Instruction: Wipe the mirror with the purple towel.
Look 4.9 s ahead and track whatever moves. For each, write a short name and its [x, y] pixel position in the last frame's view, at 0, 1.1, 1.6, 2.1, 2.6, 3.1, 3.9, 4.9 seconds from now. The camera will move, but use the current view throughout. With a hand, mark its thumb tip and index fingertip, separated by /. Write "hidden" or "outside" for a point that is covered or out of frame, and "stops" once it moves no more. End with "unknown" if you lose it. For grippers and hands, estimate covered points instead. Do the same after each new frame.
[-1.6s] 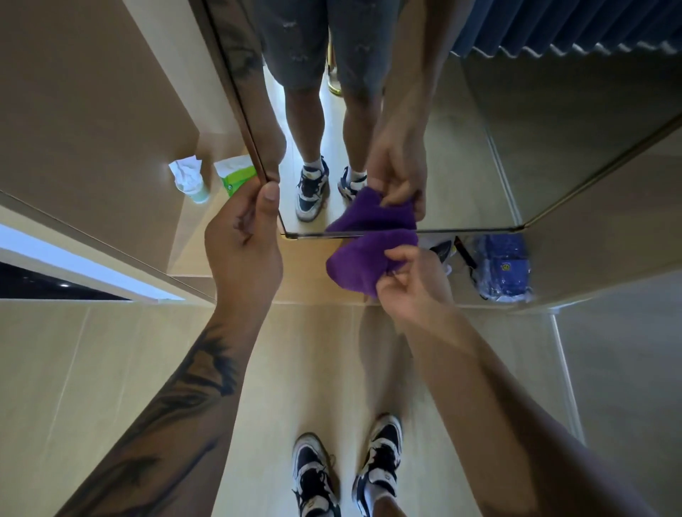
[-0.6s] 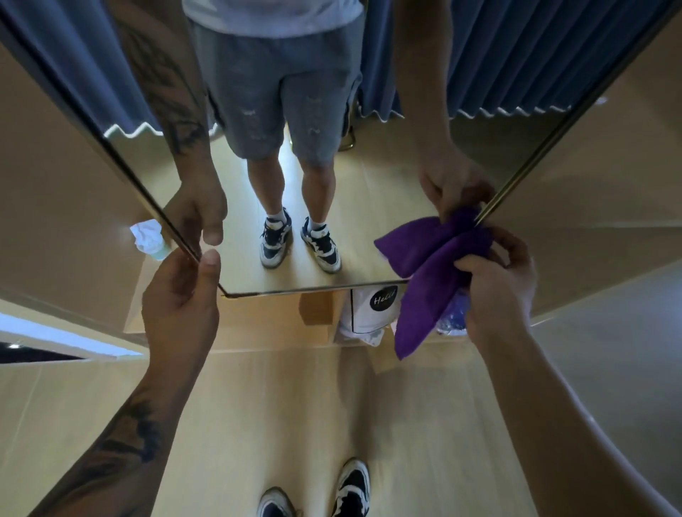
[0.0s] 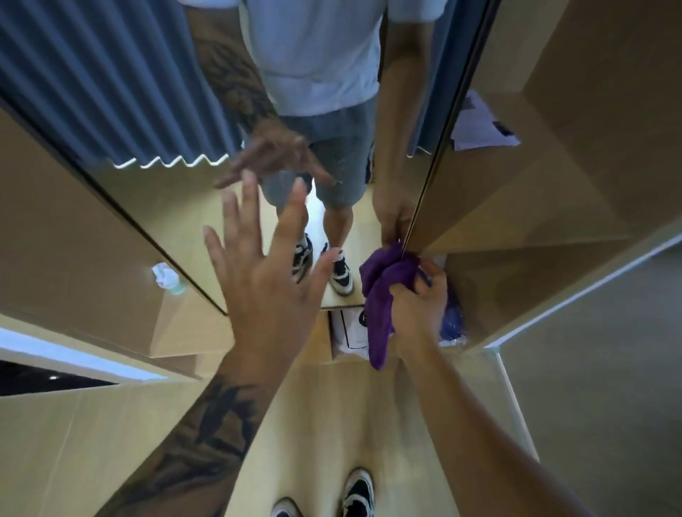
purple towel: [386, 298] [377, 300] [375, 299] [375, 303] [371, 299] [384, 266] [372, 305] [383, 306]
full-length framed mirror: [282, 144] [296, 163] [296, 138] [298, 125] [305, 135] [297, 132] [299, 135] [296, 151]
left hand: [333, 246]/[292, 185] [374, 268]/[368, 232] [359, 278]/[356, 242] [353, 286]/[354, 246] [353, 289]/[356, 244] [348, 287]/[357, 244] [339, 290]/[356, 246] [341, 285]/[358, 243]
right hand: [393, 291]/[411, 258] [389, 298]/[389, 275] [388, 300]/[390, 273] [387, 307]/[384, 283] [384, 299]/[383, 274] [401, 263]/[406, 225] [387, 321]/[375, 293] [390, 317]/[386, 289]

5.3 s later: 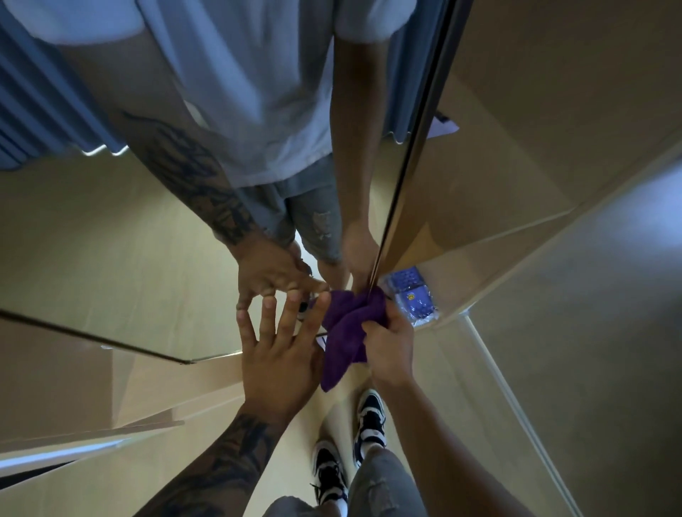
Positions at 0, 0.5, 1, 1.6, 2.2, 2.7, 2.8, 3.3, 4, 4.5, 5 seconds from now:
purple towel: [347, 334] [356, 307] [348, 309] [345, 306] [351, 309] [349, 335] [348, 344] [343, 344] [351, 322] [357, 322] [344, 326]
full-length framed mirror: [229, 176] [214, 153] [177, 134] [160, 121] [168, 125] [189, 126] [192, 124] [195, 133] [199, 143] [190, 140] [184, 123]
left hand: [320, 329]/[317, 290] [317, 340]/[317, 289] [314, 345]/[311, 294] [318, 349]/[314, 292] [286, 325]/[286, 271] [275, 317]/[287, 276] [278, 316]/[286, 278] [296, 308]/[287, 276] [294, 306]/[287, 275] [288, 305]/[285, 276] [278, 307]/[283, 277]
right hand: [363, 329]/[355, 299] [368, 299]/[359, 271] [369, 287]/[355, 280] [365, 279]/[376, 239] [377, 294]/[367, 266] [369, 340]/[364, 298] [371, 343]/[359, 306] [366, 349]/[356, 312] [383, 314]/[378, 263] [390, 317]/[368, 269] [371, 323]/[367, 279]

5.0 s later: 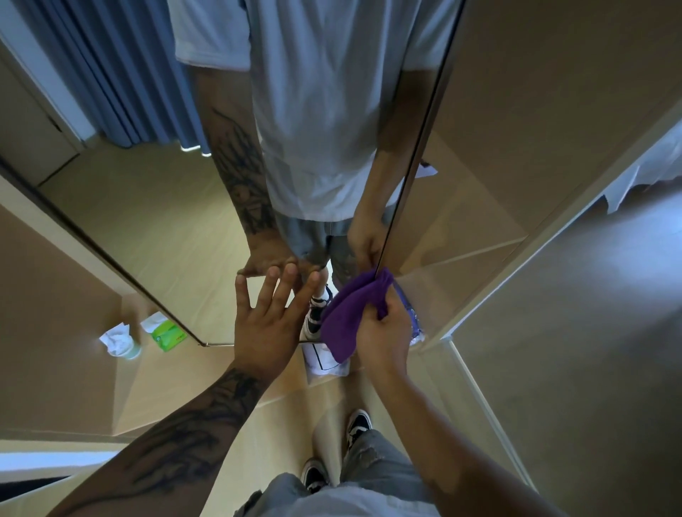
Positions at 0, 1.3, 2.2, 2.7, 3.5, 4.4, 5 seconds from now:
purple towel: [350, 312] [364, 273] [382, 243] [373, 248] [371, 253] [396, 175] [395, 186]
full-length framed mirror: [245, 160] [194, 118] [178, 57] [180, 54] [178, 56] [177, 40] [177, 42]
left hand: [295, 301]/[306, 271] [312, 316]/[317, 265] [340, 196]/[301, 130] stops
right hand: [370, 309]/[367, 277] [383, 253]/[371, 226] [399, 209]/[384, 191] [391, 221]/[376, 199] [392, 228]/[374, 213] [422, 135]/[401, 125] [415, 145]/[397, 134]

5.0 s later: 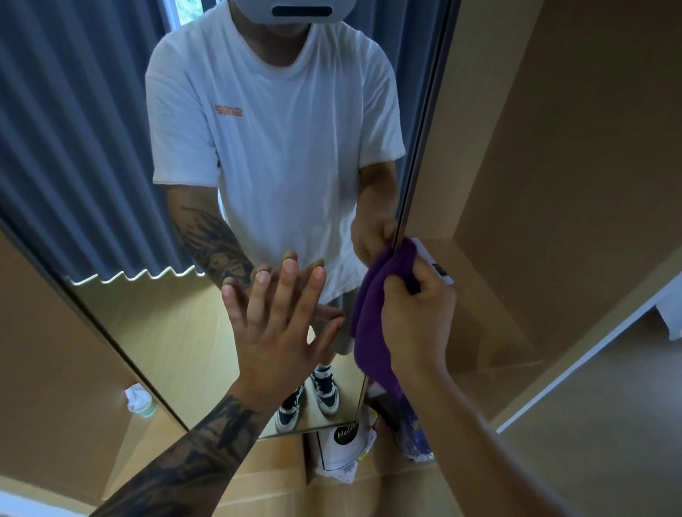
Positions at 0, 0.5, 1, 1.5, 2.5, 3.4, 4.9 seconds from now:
purple towel: [376, 314] [370, 338] [363, 347] [369, 323] [398, 219] [365, 339] [411, 185]
full-length framed mirror: [234, 208] [233, 201] [229, 198] [232, 196] [230, 203] [230, 200] [225, 165]
left hand: [337, 311]/[311, 268] [338, 313]/[312, 268] [322, 304]/[315, 261] [343, 281]/[317, 229] [345, 282]/[317, 230] [347, 284]/[315, 230] [353, 205]/[333, 135]
right hand: [396, 283]/[380, 276] [390, 302]/[375, 299] [387, 307]/[371, 305] [391, 290]/[379, 277] [428, 167]/[411, 151] [388, 302]/[379, 295] [438, 102]/[431, 71]

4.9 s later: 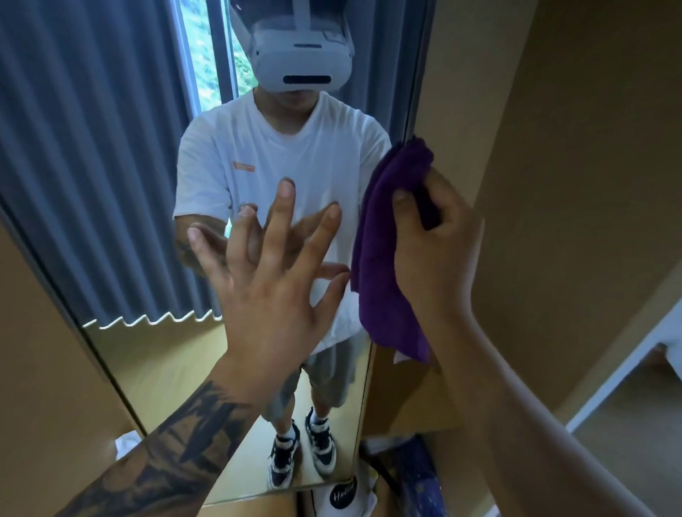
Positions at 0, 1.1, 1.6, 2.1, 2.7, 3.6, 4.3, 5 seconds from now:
purple towel: [386, 250] [391, 206] [383, 257] [372, 307] [379, 272] [388, 231] [378, 255] [392, 179]
full-length framed mirror: [234, 235] [224, 214] [216, 218] [209, 213] [204, 197] [198, 169] [184, 134] [191, 147]
left hand: [340, 265]/[323, 210] [338, 265]/[320, 210] [340, 266]/[322, 209] [334, 262]/[320, 211] [342, 189]/[332, 135] [340, 198]/[328, 138] [343, 200]/[331, 132] [349, 193]/[337, 117]
right hand: [406, 187]/[396, 167] [415, 131]/[408, 103] [404, 194]/[390, 183] [393, 254]/[377, 245] [401, 217]/[387, 206] [415, 154]/[402, 134] [407, 179]/[391, 169] [423, 80]/[413, 61]

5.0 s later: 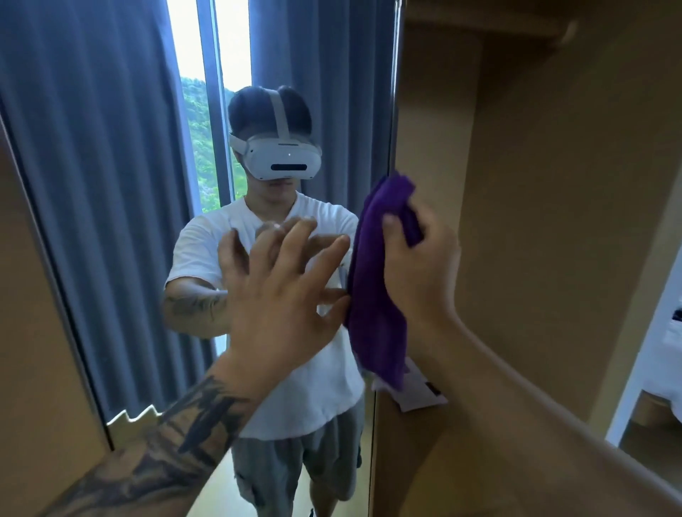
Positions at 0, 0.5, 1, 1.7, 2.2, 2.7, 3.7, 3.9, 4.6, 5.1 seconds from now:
purple towel: [376, 279] [371, 304] [369, 284] [374, 207] [370, 249] [366, 294] [380, 127] [373, 171] [371, 169] [373, 180]
full-length framed mirror: [224, 267] [209, 249] [206, 225] [206, 210] [212, 219] [211, 217] [208, 204] [211, 203] [213, 195] [212, 190]
left hand: [344, 290]/[331, 237] [342, 240]/[325, 147] [338, 240]/[322, 149] [341, 239]/[323, 151] [340, 236]/[324, 150] [343, 237]/[324, 153] [329, 185]/[307, 113] [334, 185]/[305, 87] stops
right hand: [391, 212]/[383, 201] [389, 235]/[374, 236] [392, 213]/[374, 222] [397, 112]/[383, 108] [395, 168]/[377, 174] [390, 230]/[373, 227] [399, 10]/outside [399, 59]/[386, 50] [397, 46]/[379, 50] [402, 65]/[375, 97]

